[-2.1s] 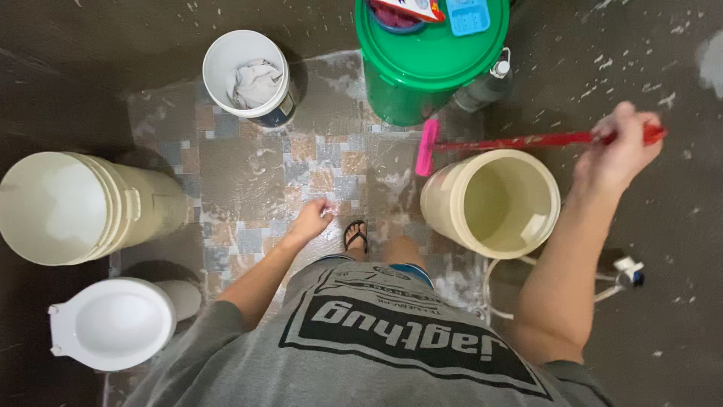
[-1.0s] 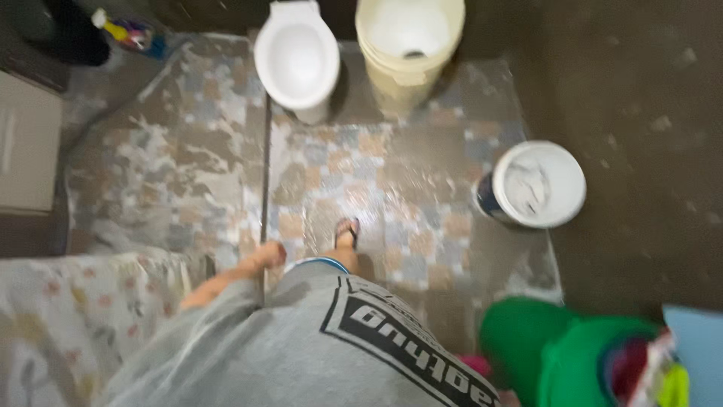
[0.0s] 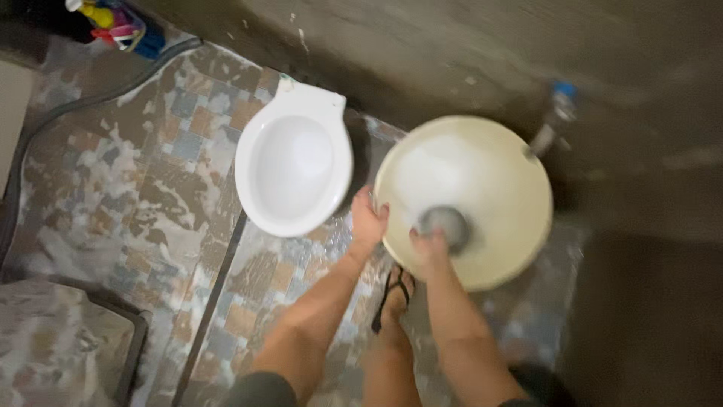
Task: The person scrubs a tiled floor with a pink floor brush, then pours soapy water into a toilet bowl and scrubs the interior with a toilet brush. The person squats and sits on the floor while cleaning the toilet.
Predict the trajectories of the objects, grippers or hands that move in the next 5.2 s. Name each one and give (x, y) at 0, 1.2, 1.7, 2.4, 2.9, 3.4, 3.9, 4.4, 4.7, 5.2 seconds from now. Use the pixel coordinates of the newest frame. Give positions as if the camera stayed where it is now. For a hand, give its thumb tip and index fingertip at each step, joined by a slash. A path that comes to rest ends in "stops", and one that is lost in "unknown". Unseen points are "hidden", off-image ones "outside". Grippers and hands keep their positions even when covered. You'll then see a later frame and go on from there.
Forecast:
gray plastic water dipper: (444, 228) (500, 202) (459, 198) (371, 262) (291, 215) (292, 142) (245, 182) (266, 222) (277, 258) (266, 260)
left hand: (384, 205)/(369, 188) (406, 189)/(398, 173) (403, 192)/(398, 174) (200, 227)/(211, 220) (196, 142)/(208, 144) (204, 76)/(211, 80) (217, 45)/(226, 48) (299, 80)/(302, 81) (311, 96)/(323, 91) (315, 97)/(318, 94)
right hand: (426, 228)/(421, 229) (483, 209)/(485, 212) (473, 221)/(475, 223) (357, 289)/(367, 287) (276, 250)/(288, 253) (251, 155)/(261, 167) (206, 191)/(212, 200) (225, 229)/(218, 234) (240, 256)/(237, 260) (233, 255)/(235, 261)

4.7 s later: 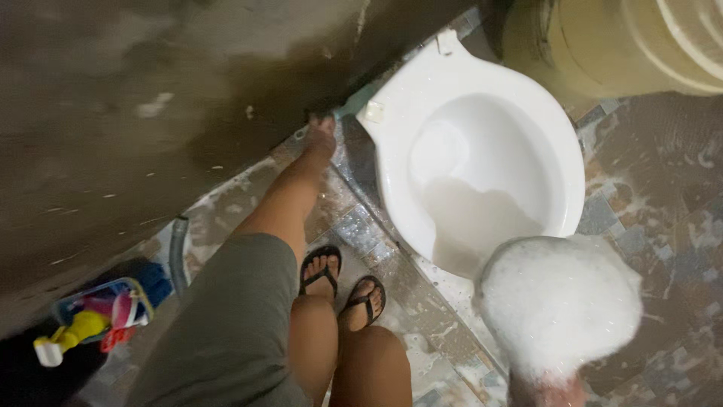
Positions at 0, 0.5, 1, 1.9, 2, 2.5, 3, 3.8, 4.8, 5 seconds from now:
gray plastic water dipper: (554, 308) (549, 324) (520, 289) (627, 254) (636, 246) (691, 333) outside outside stops
teal toilet brush: (345, 110) (344, 133) (384, 222) (506, 222) (489, 183) (616, 342) (645, 122) (526, 281) (420, 152) (404, 116)
left hand: (329, 149)/(330, 131) (339, 144)/(334, 139) (383, 217)/(384, 224) (487, 213)/(488, 212) (488, 200)/(481, 195) (551, 321)/(552, 313) (573, 170)/(550, 138) (491, 284)/(489, 272) (283, 336)/(280, 306) (274, 337)/(273, 313)
right hand: (532, 356)/(531, 363) (524, 365)/(526, 365) (527, 389)/(542, 374) outside outside outside outside (512, 304)/(500, 310) (424, 209)/(425, 172) (415, 179)/(413, 145)

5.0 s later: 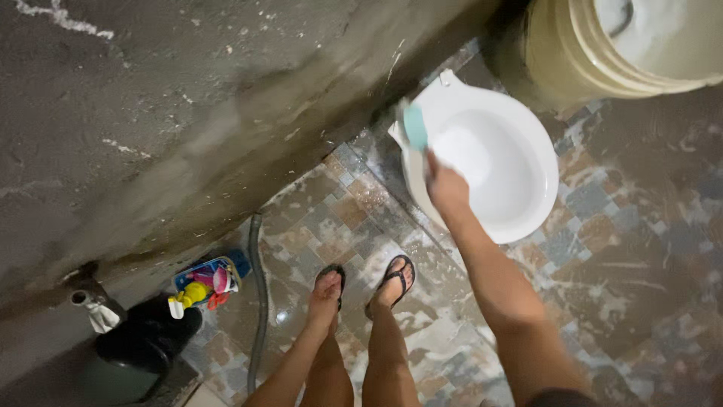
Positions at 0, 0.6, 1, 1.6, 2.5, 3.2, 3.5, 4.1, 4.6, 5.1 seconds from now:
teal toilet brush: (420, 140) (422, 156) (422, 172) (482, 105) (496, 125) (430, 213) (459, 253) (466, 236) (450, 195) (489, 221)
left hand: (341, 285)/(339, 271) (340, 291)/(341, 275) (356, 284)/(357, 270) (394, 239)/(389, 224) (379, 182)/(370, 165) (384, 183)/(377, 167) (378, 182)/(369, 166) (369, 185)/(359, 169) (393, 201)/(386, 184) (394, 199)/(389, 182)
right hand: (431, 175)/(429, 153) (428, 175)/(429, 156) (426, 182)/(428, 166) (484, 139)/(487, 125) (507, 159)/(513, 144) (431, 242)/(439, 228) (447, 279)/(455, 272) (471, 262)/(477, 246) (459, 207)/(467, 200) (511, 230)/(503, 211)

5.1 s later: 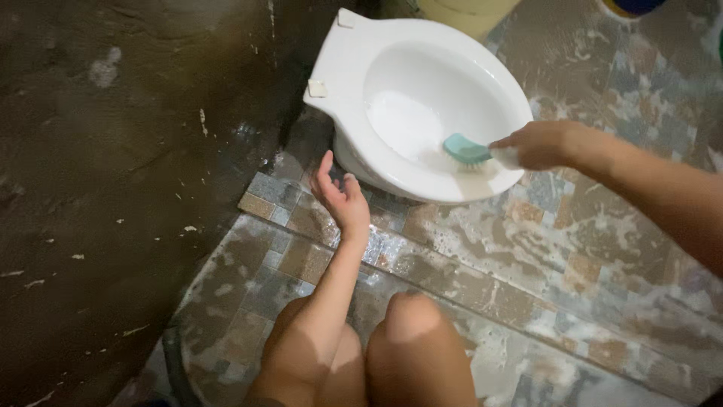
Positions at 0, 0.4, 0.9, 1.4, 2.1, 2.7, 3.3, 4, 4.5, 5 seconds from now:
teal toilet brush: (479, 153) (419, 92) (390, 131) (402, 133) (393, 134) (444, 145) (434, 125) (403, 126) (402, 123) (391, 127)
left hand: (347, 176)/(327, 153) (356, 179)/(337, 155) (348, 180)/(328, 157) (338, 186)/(316, 163) (348, 186)/(328, 163) (357, 186)/(340, 162) (339, 182)/(319, 158) (342, 183)/(321, 159) (342, 184)/(321, 160) (332, 188)/(309, 164)
right hand: (514, 142)/(488, 132) (470, 105)/(444, 93) (414, 145)/(398, 135) (432, 134)/(434, 136) (404, 142)/(414, 148) (462, 128)/(452, 136) (454, 117)/(454, 122) (434, 119)/(418, 123) (419, 131)/(399, 131) (412, 120)/(416, 122)

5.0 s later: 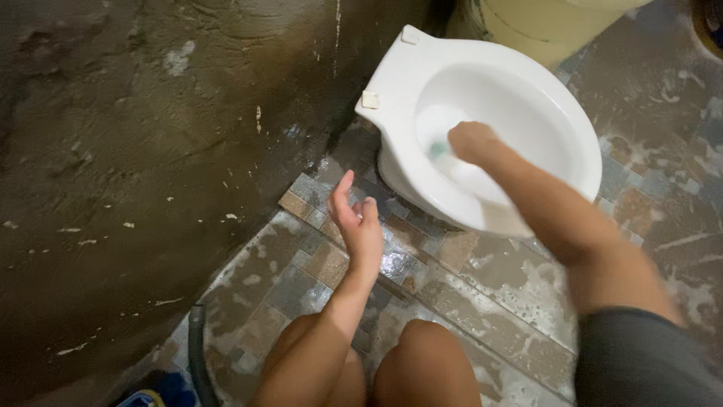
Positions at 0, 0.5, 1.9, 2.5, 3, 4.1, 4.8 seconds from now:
teal toilet brush: (441, 149) (438, 153) (473, 166) (551, 183) (485, 178) (485, 103) (569, 148)
left hand: (370, 201)/(351, 173) (378, 209)/(360, 176) (388, 203)/(370, 171) (384, 198)/(367, 167) (383, 197)/(366, 166) (385, 199)/(368, 168) (376, 199)/(358, 167)
right hand: (464, 145)/(468, 148) (460, 145)/(471, 147) (506, 167)/(512, 171) (598, 192)/(573, 184) (521, 185)/(524, 185) (508, 129)/(499, 119) (640, 174)/(604, 154)

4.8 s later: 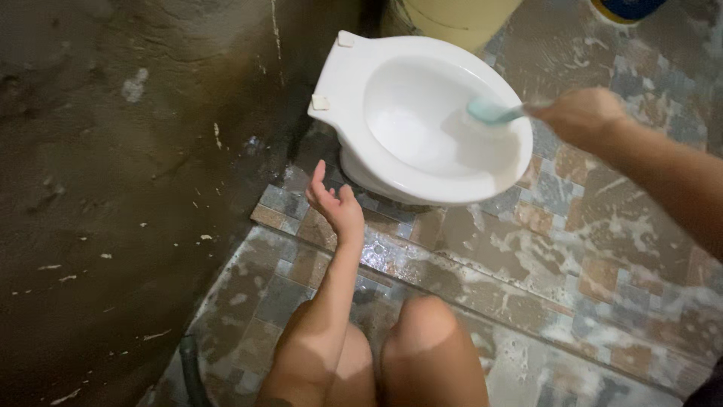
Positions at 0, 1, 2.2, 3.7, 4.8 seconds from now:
teal toilet brush: (502, 113) (427, 192) (399, 116) (464, 140) (413, 108)
left hand: (345, 190)/(323, 164) (340, 185)/(318, 161) (344, 187)/(319, 163) (356, 190)/(333, 163) (368, 191)/(348, 163)
right hand: (561, 124)/(530, 113) (479, 242)/(467, 205) (431, 136)/(427, 134) (489, 143)/(475, 136) (442, 113)/(450, 115)

